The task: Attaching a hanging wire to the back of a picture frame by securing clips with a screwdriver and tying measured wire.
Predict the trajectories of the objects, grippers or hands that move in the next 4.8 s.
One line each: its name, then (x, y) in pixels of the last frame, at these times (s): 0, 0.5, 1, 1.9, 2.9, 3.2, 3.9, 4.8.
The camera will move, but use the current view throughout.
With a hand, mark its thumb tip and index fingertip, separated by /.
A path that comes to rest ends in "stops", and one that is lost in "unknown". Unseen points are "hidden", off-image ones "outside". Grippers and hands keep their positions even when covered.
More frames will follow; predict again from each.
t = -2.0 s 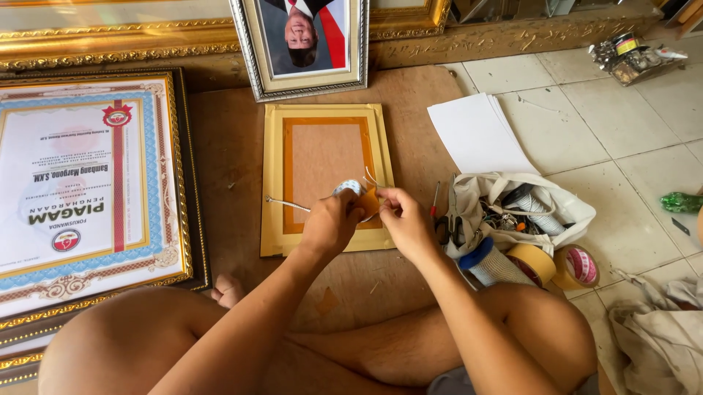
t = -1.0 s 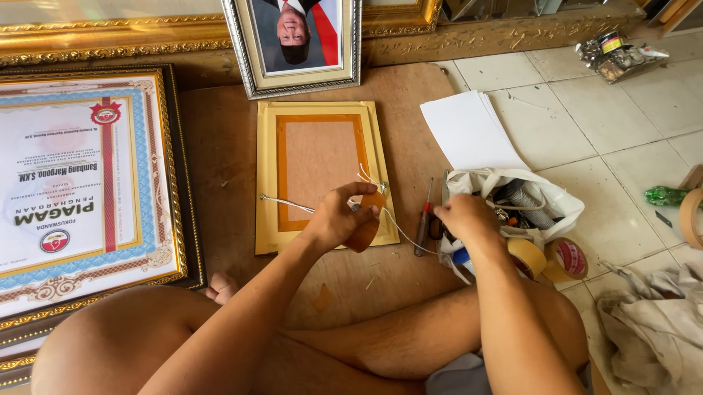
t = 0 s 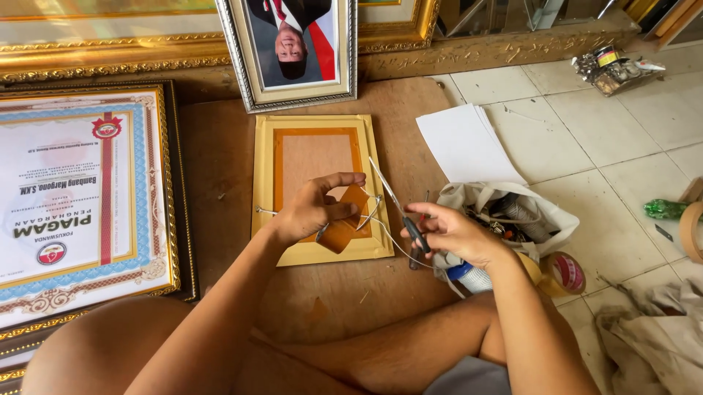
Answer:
brown packing tape roll: (335, 235) (330, 234) (329, 238) (331, 240) (324, 236) (323, 237) (322, 238) (317, 243)
black-handled scissors: (404, 217) (409, 235) (396, 231) (397, 231) (393, 231) (394, 231) (392, 231) (415, 214)
left hand: (353, 209)/(363, 182) (350, 201)/(358, 171) (356, 210)/(368, 179) (355, 218)/(357, 174) (346, 225)/(365, 195) (344, 224)/(363, 193) (341, 224)/(359, 192) (338, 233)/(357, 188)
right hand: (418, 242)/(409, 206) (406, 259)/(392, 235) (397, 255)/(388, 238) (396, 254)/(386, 233) (404, 255)/(388, 237) (400, 254)/(389, 235) (402, 253)/(390, 239) (424, 257)/(405, 220)

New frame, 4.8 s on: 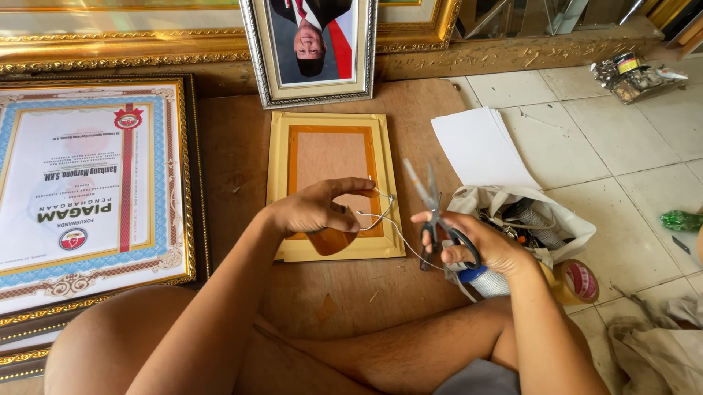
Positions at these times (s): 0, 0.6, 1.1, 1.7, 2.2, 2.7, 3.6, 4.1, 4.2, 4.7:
brown packing tape roll: (331, 238) (411, 287) stops
white hanging string: (370, 226) (370, 226) (370, 226) (370, 226) (376, 202) (369, 204) (363, 210) stops
small piece of brown tape: hidden (392, 214) (395, 206) (405, 167) (388, 171) (379, 176) (380, 189) (380, 187) (380, 186) (390, 189)
left hand: (353, 229)/(372, 185) (388, 256)/(389, 195) (386, 253)/(389, 190) (357, 210)/(363, 171) (369, 206)/(362, 169) (373, 199)/(373, 196) (365, 196)/(365, 198) stops
right hand: (438, 258)/(418, 219) (439, 232)/(441, 228) (426, 236)/(420, 232) (415, 162)/(415, 164) (383, 195)/(392, 172) (383, 200)/(387, 176) (378, 197)/(384, 189) (378, 195)/(380, 180) (380, 195)/(382, 179) (382, 201)/(381, 163)

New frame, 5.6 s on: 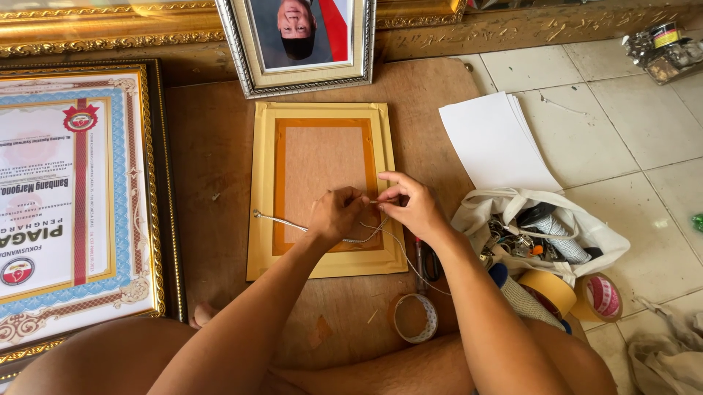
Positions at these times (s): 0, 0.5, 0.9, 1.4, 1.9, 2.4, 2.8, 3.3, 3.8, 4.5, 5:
white hanging string: (357, 239) (309, 231) stops
small piece of brown tape: (387, 199) (390, 198) (380, 203) (372, 202) (368, 202) (372, 204) (371, 199) (369, 201) (370, 198) (373, 207) (369, 207)
left hand: (366, 202)/(366, 205) (371, 224)/(367, 221) (364, 212)/(366, 210) (365, 204)/(359, 209) (367, 199)/(357, 208) (366, 198)/(358, 208) (369, 201)/(363, 208) (367, 199)/(363, 208) (366, 200)/(363, 208) (370, 209)/(362, 212) (361, 201)/(360, 202)
right hand: (382, 209)/(377, 174) (385, 209)/(377, 177) (381, 211)/(370, 178) (379, 205)/(372, 172) (377, 218)/(377, 204) (382, 209)/(383, 203) (377, 196)/(374, 194) (375, 219)/(376, 209) (381, 200)/(377, 196) (379, 210)/(382, 208) (428, 255)/(456, 256)

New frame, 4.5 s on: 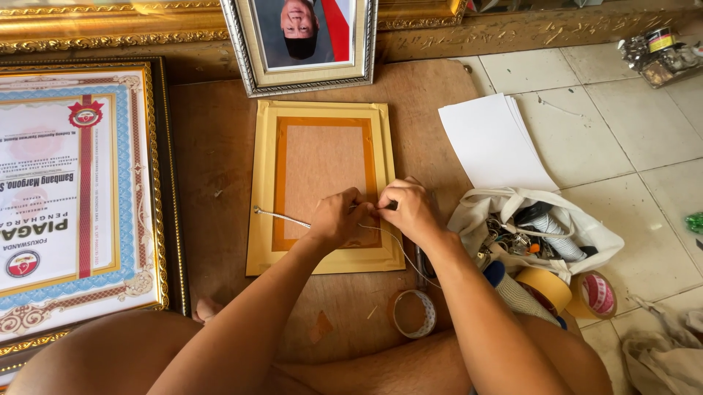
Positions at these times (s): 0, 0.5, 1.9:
black-handled scissors: (428, 258) (428, 258) (380, 271)
left hand: (370, 208)/(362, 212) (361, 201)/(360, 201) (352, 207)/(357, 212)
right hand: (379, 209)/(382, 208) (427, 254)/(455, 255) (392, 244)/(379, 291)

